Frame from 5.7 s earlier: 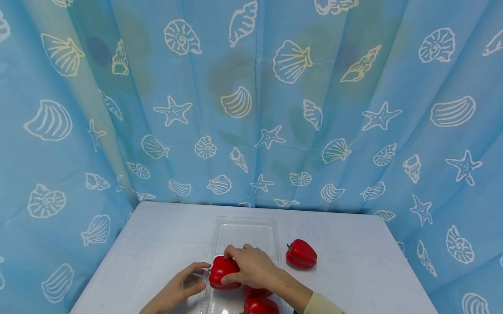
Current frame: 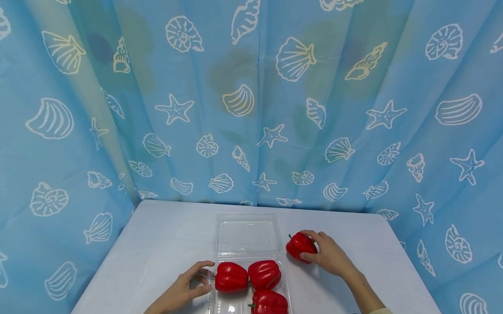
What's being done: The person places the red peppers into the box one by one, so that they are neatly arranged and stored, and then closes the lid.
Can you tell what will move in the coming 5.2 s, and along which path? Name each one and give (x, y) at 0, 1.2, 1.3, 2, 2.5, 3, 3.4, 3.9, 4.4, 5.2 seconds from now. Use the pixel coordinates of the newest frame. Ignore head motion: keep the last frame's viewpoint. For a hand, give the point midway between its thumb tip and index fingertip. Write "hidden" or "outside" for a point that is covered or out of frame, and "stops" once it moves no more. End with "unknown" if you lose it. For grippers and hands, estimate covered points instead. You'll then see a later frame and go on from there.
red bell pepper: (301, 247) (273, 244) (267, 249) (247, 268) (233, 289) (228, 300) (228, 302) stops
right hand: (303, 243) (276, 240) (272, 244) (251, 263) (239, 285) (234, 302) (233, 305) stops

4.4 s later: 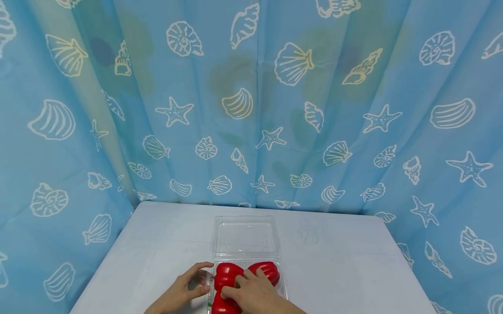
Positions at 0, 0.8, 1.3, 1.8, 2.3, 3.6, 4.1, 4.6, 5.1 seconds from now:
left hand: (218, 268) (218, 269) (219, 268) (219, 267) (222, 267) (221, 247) (219, 247) (219, 249) (215, 245)
right hand: (233, 309) (235, 306) (235, 301) (244, 284) (259, 265) (281, 241) (283, 240) (286, 239) (286, 243)

